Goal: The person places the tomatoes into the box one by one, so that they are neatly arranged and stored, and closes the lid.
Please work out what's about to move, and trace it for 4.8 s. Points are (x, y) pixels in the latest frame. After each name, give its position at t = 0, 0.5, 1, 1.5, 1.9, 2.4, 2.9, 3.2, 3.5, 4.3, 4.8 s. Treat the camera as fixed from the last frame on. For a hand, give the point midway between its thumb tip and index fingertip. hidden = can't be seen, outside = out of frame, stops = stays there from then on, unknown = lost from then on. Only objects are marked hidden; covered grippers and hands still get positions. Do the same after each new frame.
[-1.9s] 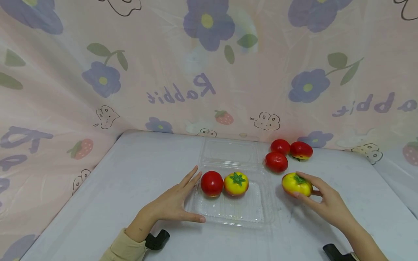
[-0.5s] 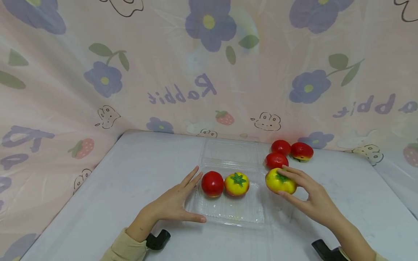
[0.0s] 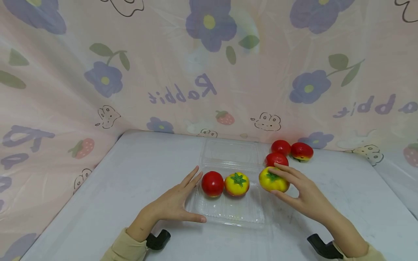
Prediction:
yellow and red tomato: (274, 180) (268, 179) (262, 178) (259, 177) stops
right hand: (273, 183) (267, 183) (259, 183) (257, 185) (255, 188) (262, 184) (271, 178) (275, 174) (277, 171) (277, 164) (276, 163)

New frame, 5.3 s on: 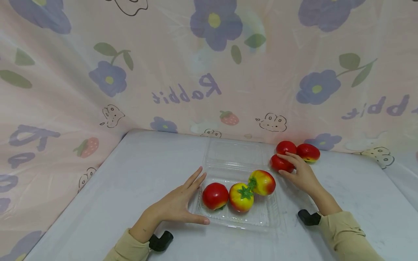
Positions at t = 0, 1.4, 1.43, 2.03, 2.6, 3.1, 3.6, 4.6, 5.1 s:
red tomato: (282, 164) (287, 164) (287, 164) (291, 166) (293, 169) (291, 174) (287, 183) (273, 196) (268, 203)
right hand: (282, 165) (288, 166) (289, 167) (293, 170) (294, 174) (293, 181) (290, 189) (274, 201) (270, 206)

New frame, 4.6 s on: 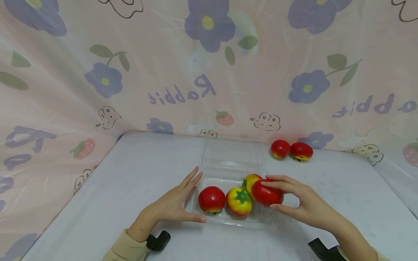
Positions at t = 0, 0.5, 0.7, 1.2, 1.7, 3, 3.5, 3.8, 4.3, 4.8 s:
red tomato: (267, 193) (263, 200) (260, 205) (256, 207) stops
right hand: (268, 198) (264, 202) (263, 205) (261, 208) (261, 208) (274, 173) (273, 163) (273, 161) (272, 159) (273, 157)

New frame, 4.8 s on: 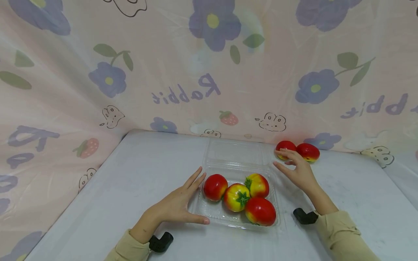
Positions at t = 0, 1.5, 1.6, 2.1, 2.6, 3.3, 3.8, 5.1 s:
red tomato with yellow top: (285, 149) (285, 149) (285, 149) (285, 149) (284, 149) (283, 149) (281, 151) (274, 154)
right hand: (278, 159) (285, 152) (285, 152) (285, 148) (285, 150) (284, 151) (283, 153) (277, 159)

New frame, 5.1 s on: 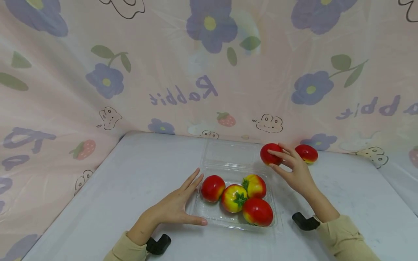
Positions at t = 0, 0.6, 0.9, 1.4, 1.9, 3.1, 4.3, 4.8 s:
red tomato with yellow top: (271, 154) (266, 157) (263, 159) (257, 162) (250, 166) (241, 182) (235, 203) (232, 207)
right hand: (274, 160) (268, 163) (266, 166) (260, 171) (254, 175) (246, 193) (242, 210) (238, 213)

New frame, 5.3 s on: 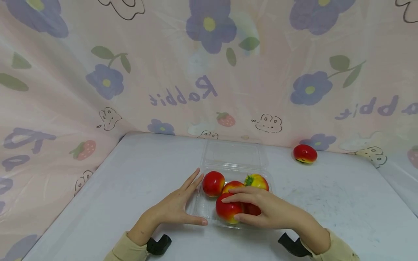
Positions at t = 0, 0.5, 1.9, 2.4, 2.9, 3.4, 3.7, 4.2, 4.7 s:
red tomato with yellow top: (230, 208) (226, 208) (211, 206) stops
right hand: (232, 212) (228, 209) (235, 214) (248, 203) (256, 199) (264, 195) (266, 193) (269, 192) (272, 190)

